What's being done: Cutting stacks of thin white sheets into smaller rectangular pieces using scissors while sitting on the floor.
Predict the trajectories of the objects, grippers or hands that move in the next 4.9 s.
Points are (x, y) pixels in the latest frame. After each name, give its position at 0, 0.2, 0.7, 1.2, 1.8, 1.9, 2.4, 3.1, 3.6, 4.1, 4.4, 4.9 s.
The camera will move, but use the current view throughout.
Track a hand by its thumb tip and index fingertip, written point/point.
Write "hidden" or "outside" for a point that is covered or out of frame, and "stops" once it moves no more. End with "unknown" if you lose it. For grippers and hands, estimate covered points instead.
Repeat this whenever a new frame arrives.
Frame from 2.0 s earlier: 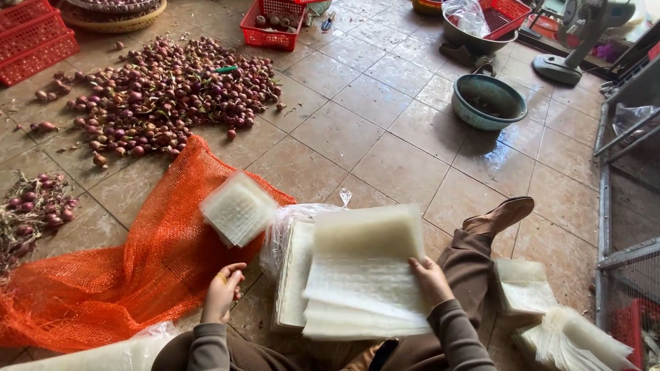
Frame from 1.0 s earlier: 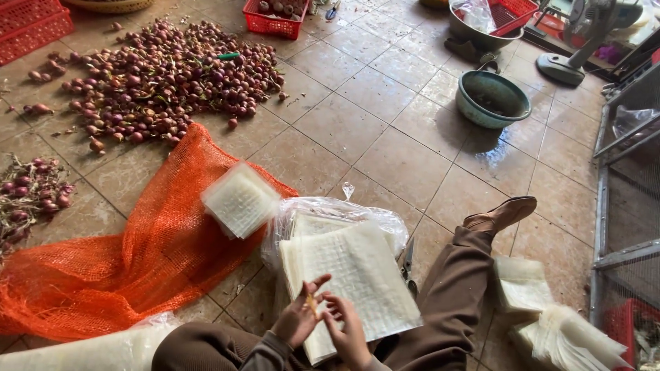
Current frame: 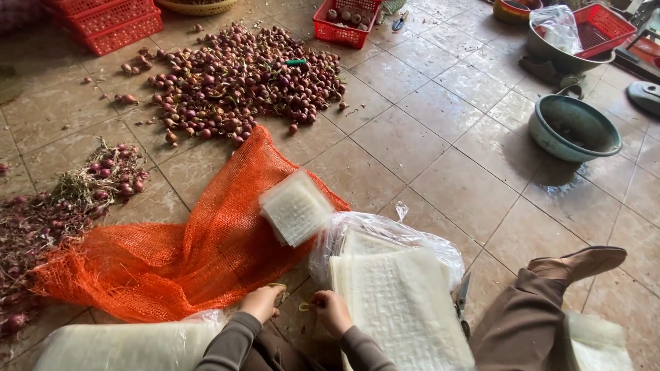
stack of large white sheets: (400, 312) (400, 312) (400, 312) (400, 312) (400, 312) (400, 312) (395, 287) (421, 276) (438, 281) stops
metal scissors: (462, 305) (462, 305) (462, 305) (462, 305) (462, 305) (462, 305) (462, 305) (495, 319) (387, 348) (396, 360) (395, 350) (399, 341)
yellow rubber band: (304, 306) (305, 288) (304, 259) (288, 299) stops
left hand: (275, 303)/(281, 289) (287, 272)/(281, 274) (292, 254)/(295, 254) (247, 261)/(244, 261) (270, 290)/(268, 273) (295, 293)/(286, 276) (335, 318)/(330, 298) (336, 294)/(338, 276) (344, 296)/(346, 286) (342, 288)/(337, 265) (344, 294)/(341, 268) (343, 299)/(341, 272)
right hand: (312, 306)/(311, 305) (309, 293)/(308, 292) (313, 259)/(313, 258) (337, 311)/(334, 303) (463, 354)/(459, 346) (467, 343)/(471, 332) (447, 324)/(446, 313) (480, 329)/(479, 324) (385, 355)/(373, 365) outside/(386, 364) (406, 359)/outside (399, 351)/(386, 363)

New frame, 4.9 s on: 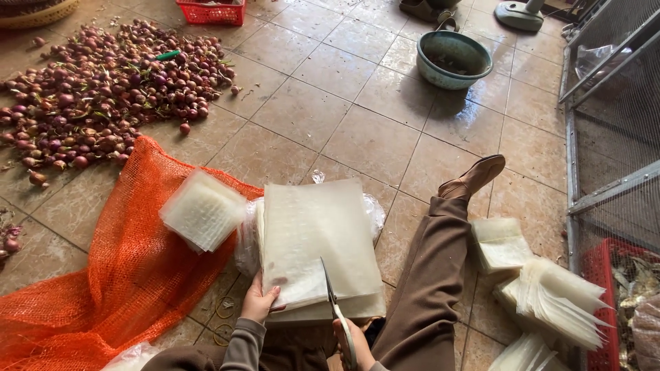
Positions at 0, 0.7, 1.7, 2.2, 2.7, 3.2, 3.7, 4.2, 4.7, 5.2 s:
metal scissors: (336, 309) (333, 290) (381, 237) (383, 287) (393, 295) (386, 305) (388, 294) (336, 313) (331, 317) (329, 311)
thin batch of translucent white sheets: (320, 243) (321, 264) (314, 259) (350, 275) (346, 276) (315, 286) (286, 244) (312, 262) (316, 276) (319, 286)
left hand: (278, 289)/(270, 263) (279, 309)/(275, 282) (301, 303)/(292, 274) (336, 313)/(319, 282) (336, 320)/(333, 319) (266, 302)/(259, 288) (255, 269)/(239, 249) (258, 284)/(250, 266) (261, 288)/(262, 279) (271, 295)/(271, 285)
right hand: (339, 317)/(334, 331) (342, 289)/(329, 313) (373, 248)/(374, 250) (372, 313)/(386, 302) (371, 314)/(387, 308) (385, 296)/(375, 298) (399, 300)/(382, 295) (347, 339)/(337, 333) (344, 342)/(331, 325) (341, 329)/(323, 337)

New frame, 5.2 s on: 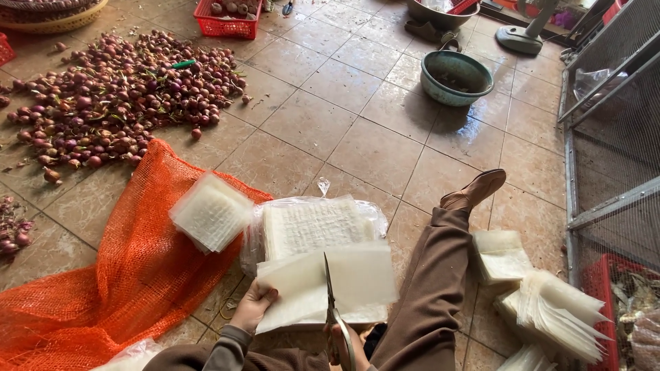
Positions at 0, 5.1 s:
thin batch of translucent white sheets: (322, 285) (164, 197)
left hand: (275, 293)/(275, 282) (284, 263)/(278, 259)

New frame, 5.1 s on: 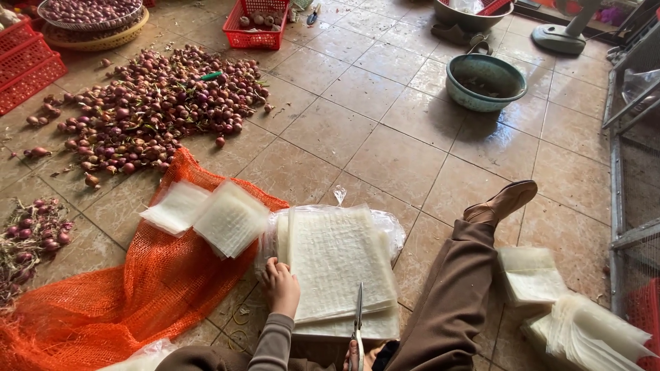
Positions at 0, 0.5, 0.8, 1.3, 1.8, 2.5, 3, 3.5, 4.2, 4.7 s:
metal scissors: hidden hidden hidden (346, 333) (344, 322) (344, 301) (336, 287) (333, 272) (422, 277) (411, 301)
thin batch of translucent white sheets: hidden hidden (338, 259) (336, 256) (336, 259) (338, 265) (317, 271) (299, 282) (368, 277) (363, 283)
left hand: (294, 276)/(288, 272) (298, 287)/(282, 268) (286, 290)/(281, 264) (285, 289)/(280, 265) (290, 293)/(282, 267) (288, 301)/(286, 280) (282, 306)/(284, 290) (263, 323)/(264, 302) (361, 310)/(343, 290) (333, 317)/(321, 311)

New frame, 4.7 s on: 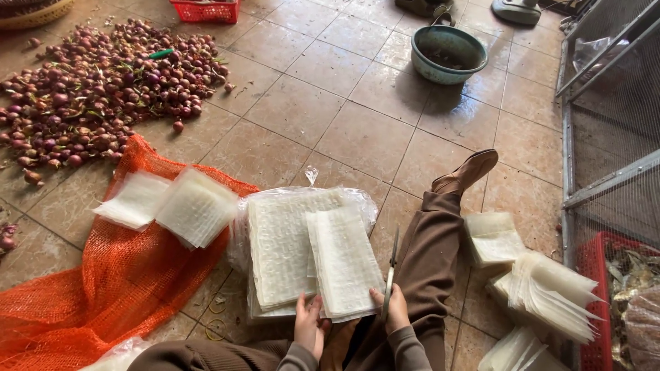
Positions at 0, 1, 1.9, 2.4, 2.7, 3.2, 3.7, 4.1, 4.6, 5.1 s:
metal scissors: (391, 276) (364, 292) (335, 262) (369, 236) (360, 232) (330, 216) (322, 174) (422, 171) (418, 211) (371, 258)
thin batch of translucent white sheets: (344, 262) (288, 255) (282, 295) (212, 259) (269, 276) (280, 272) (301, 237) (356, 208) (326, 242) (297, 279)
left hand: (317, 298)/(305, 292) (230, 247)/(246, 234) (241, 267)/(265, 245) (140, 271)/(145, 246) (207, 288)/(212, 267) (233, 283)/(238, 275) (267, 277)/(278, 265) (281, 280)/(279, 272) (282, 265)/(274, 255) (252, 291)/(243, 263)
right hand: (373, 290)/(379, 284) (344, 309)/(349, 311) (329, 284)/(339, 260) (367, 257)/(376, 243) (349, 263)/(345, 249) (330, 260)/(329, 220) (349, 208)/(350, 189) (409, 204)/(421, 173) (379, 251)/(394, 221) (357, 262)/(345, 259)

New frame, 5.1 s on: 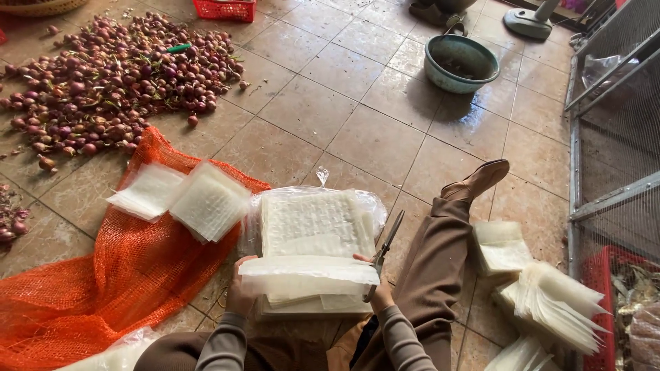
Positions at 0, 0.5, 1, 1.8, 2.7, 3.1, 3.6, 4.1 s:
metal scissors: (381, 258) (366, 227) (372, 236) (323, 297) (326, 299) (324, 288) (319, 275) (394, 273)
thin batch of translucent white sheets: (307, 276) (296, 245) (300, 258) (303, 243) (314, 258) (317, 259) (286, 266) (311, 242)
left hand: (263, 286)/(254, 258) (245, 255)/(239, 234) (250, 270)/(244, 249) (256, 273)/(243, 252) (272, 273)/(266, 260) (276, 278)/(271, 264) (268, 281)/(267, 267) (304, 258)/(306, 253)
right hand: (367, 261)/(354, 258) (349, 247)/(356, 236) (355, 260)/(358, 245) (333, 315)/(315, 316) (324, 309)/(322, 324) (328, 288)/(320, 310) (327, 265)/(315, 295) (406, 286)/(376, 288)

